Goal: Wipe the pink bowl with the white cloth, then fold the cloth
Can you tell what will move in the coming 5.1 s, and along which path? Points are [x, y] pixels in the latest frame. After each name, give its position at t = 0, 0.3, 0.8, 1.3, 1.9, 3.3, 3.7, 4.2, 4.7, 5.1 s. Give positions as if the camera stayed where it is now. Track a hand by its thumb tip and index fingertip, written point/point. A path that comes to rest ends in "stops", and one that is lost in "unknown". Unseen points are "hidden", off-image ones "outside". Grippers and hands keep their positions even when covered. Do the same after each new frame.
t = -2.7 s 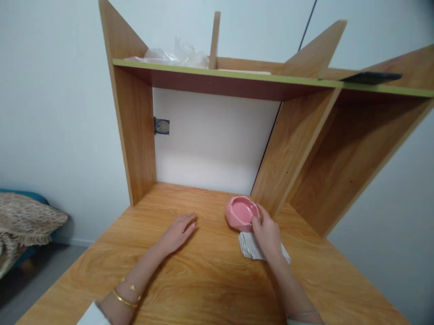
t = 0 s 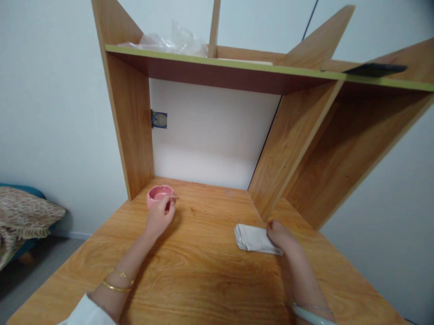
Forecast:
white cloth: [257, 239] [226, 235] [198, 234] [155, 218] stops
left hand: [173, 203]/[177, 200] [193, 221]/[187, 230] [184, 225]/[179, 229] [145, 211]/[139, 218] [146, 205]/[136, 202] [203, 239]/[202, 223] stops
right hand: [270, 228]/[267, 228] [241, 225]/[240, 218] [223, 222]/[224, 214] [222, 223]/[222, 215] [221, 223]/[222, 216] [212, 235]/[213, 218] unknown

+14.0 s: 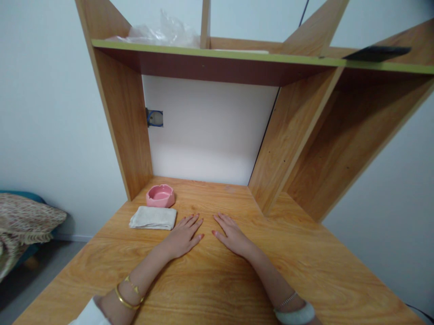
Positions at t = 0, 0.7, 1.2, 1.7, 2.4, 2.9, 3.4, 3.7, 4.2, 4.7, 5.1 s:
pink bowl: [161, 196] [161, 196] [161, 196] [161, 196] [161, 196] [161, 196] [161, 196] [161, 197] [160, 197] [168, 195] [195, 214]
white cloth: [154, 218] [154, 218] [154, 218] [154, 218] [147, 217] [183, 222] [195, 225] [222, 218] stops
left hand: [204, 237]/[203, 221] [203, 237]/[203, 221] [203, 237]/[203, 221] [203, 235]/[205, 222] [174, 223]/[180, 208] [205, 229]/[211, 213] [181, 206]/[184, 197] [155, 196]/[146, 191] [157, 197]/[154, 196] [165, 198]/[160, 194] [185, 211]/[185, 205]

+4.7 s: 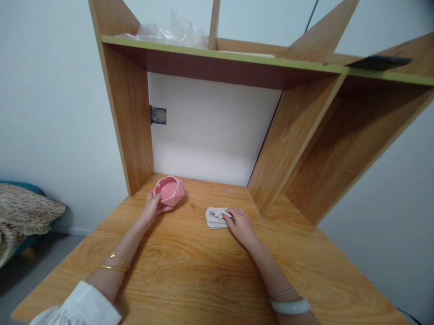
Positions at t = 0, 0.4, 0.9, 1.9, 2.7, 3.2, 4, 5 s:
pink bowl: [169, 192] [194, 211] [196, 214] [198, 218] [202, 221] [207, 212] [205, 219] [206, 221]
left hand: [165, 195]/[161, 191] [185, 208]/[185, 202] [187, 210]/[188, 203] [194, 215]/[197, 202] [200, 223]/[201, 200] [210, 229]/[196, 200] [203, 230]/[199, 202] [205, 232]/[199, 202]
right hand: [224, 215]/[223, 216] [228, 212]/[226, 213] [220, 221]/[221, 217] [222, 213]/[219, 213] [215, 219]/[219, 202] [217, 216]/[226, 201] [216, 218]/[225, 200] [218, 217]/[229, 198]

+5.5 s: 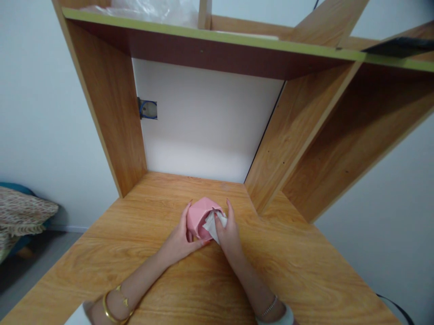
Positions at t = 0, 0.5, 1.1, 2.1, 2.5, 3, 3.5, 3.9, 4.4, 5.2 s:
pink bowl: [203, 218] [201, 227] [201, 218] [199, 218] [201, 228] [203, 216] [201, 225] [199, 224] [199, 221] [198, 227]
left hand: [205, 240]/[187, 203] [197, 237]/[192, 204] [204, 236]/[188, 203] [202, 234]/[189, 203] [197, 241]/[194, 205] [204, 237]/[188, 202] [200, 237]/[194, 206] [197, 232]/[188, 202] [201, 236]/[192, 204] [195, 227]/[188, 203]
right hand: [218, 216]/[227, 201] [213, 219]/[226, 199] [215, 216]/[226, 201] [215, 217]/[225, 200] [216, 222]/[224, 199] [217, 218]/[222, 202] [218, 219]/[227, 199] [215, 219]/[221, 202] [215, 219]/[225, 200] [212, 222]/[217, 202]

